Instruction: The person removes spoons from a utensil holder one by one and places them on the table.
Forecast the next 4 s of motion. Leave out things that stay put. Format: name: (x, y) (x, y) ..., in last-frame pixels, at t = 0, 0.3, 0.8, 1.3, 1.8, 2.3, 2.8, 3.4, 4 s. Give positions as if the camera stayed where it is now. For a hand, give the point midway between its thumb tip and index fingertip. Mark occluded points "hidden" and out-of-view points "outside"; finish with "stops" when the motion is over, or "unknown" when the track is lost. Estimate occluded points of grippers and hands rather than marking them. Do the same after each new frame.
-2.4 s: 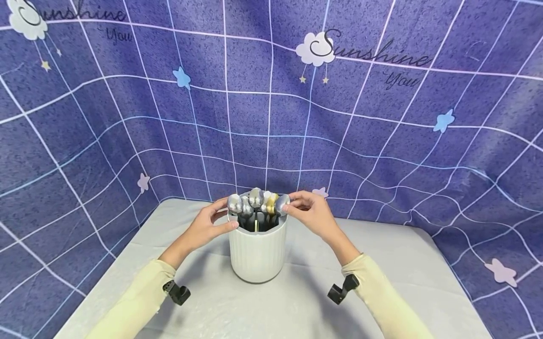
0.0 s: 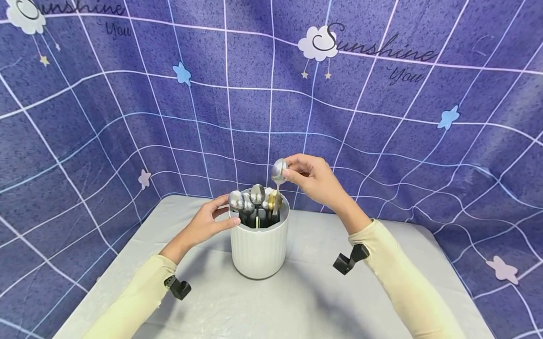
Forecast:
silver teaspoon with flared handle: (278, 183) (280, 176) (299, 166) (312, 182) (313, 211) (309, 227) (306, 241) (301, 253) (299, 260)
right hand: (276, 171) (280, 162) (302, 148) (315, 163) (314, 191) (308, 206) (303, 219) (301, 231) (297, 240)

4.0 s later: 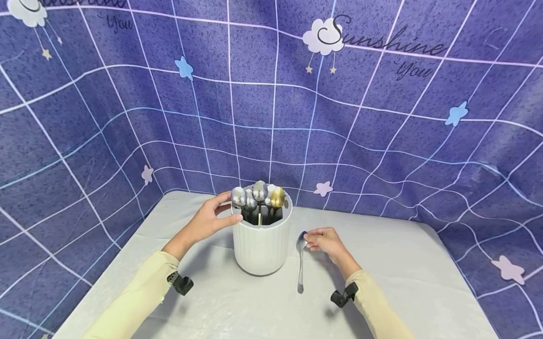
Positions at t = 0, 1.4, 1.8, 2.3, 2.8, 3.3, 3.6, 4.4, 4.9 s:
right hand: (299, 237) (308, 237) (309, 222) (298, 195) (283, 190) (278, 193) (276, 193) (276, 197) (273, 197)

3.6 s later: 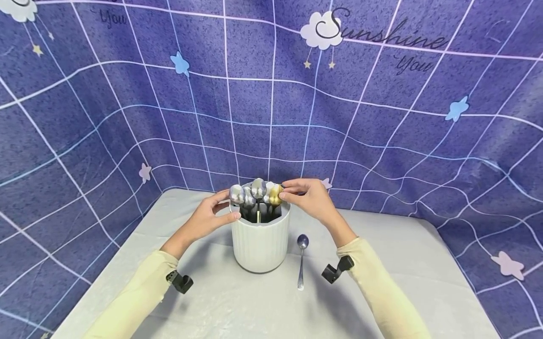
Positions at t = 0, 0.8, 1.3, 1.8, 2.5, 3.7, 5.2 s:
ornate gold spoon: (275, 197) (276, 198) (273, 198) (271, 201) (272, 198) (277, 178) (313, 223)
right hand: (275, 191) (275, 194) (272, 195) (270, 197) (271, 193) (278, 162) (312, 203)

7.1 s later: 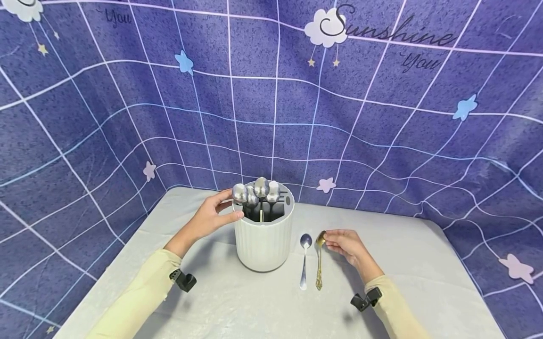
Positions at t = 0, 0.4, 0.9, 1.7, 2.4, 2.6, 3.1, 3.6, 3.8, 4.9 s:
right hand: (318, 236) (318, 238) (321, 241) (324, 229) (301, 195) (293, 189) (280, 182) (274, 185) (272, 185) (268, 190)

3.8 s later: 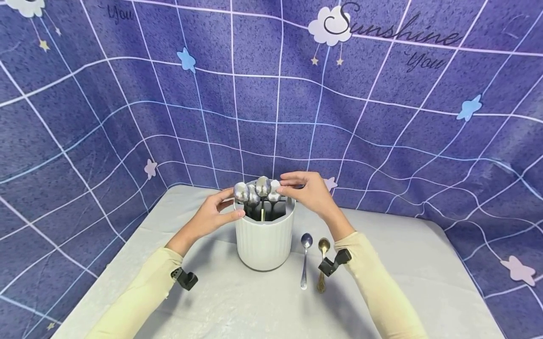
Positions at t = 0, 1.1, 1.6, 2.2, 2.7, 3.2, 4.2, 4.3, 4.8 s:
plain silver spoon: (274, 193) (275, 193) (276, 195) (275, 197) (277, 191) (276, 182) (298, 169) (303, 168) (320, 181)
right hand: (273, 184) (270, 189) (273, 190) (273, 190) (274, 183) (273, 167) (297, 148) (302, 148) (319, 159)

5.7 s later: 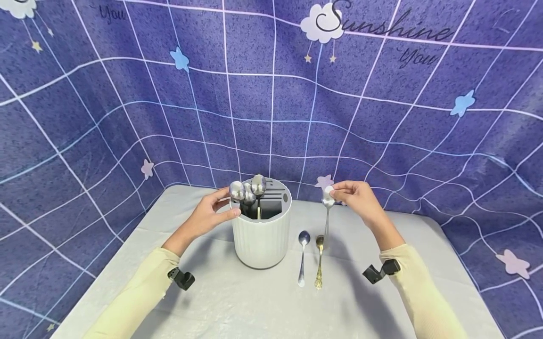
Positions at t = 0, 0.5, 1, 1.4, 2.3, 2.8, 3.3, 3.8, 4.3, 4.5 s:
plain silver spoon: (327, 213) (334, 230) (334, 241) (336, 249) (334, 254) (335, 257) stops
right hand: (326, 192) (334, 208) (330, 221) (332, 228) (331, 233) (331, 237) (338, 238) (342, 227) (324, 205) (316, 196)

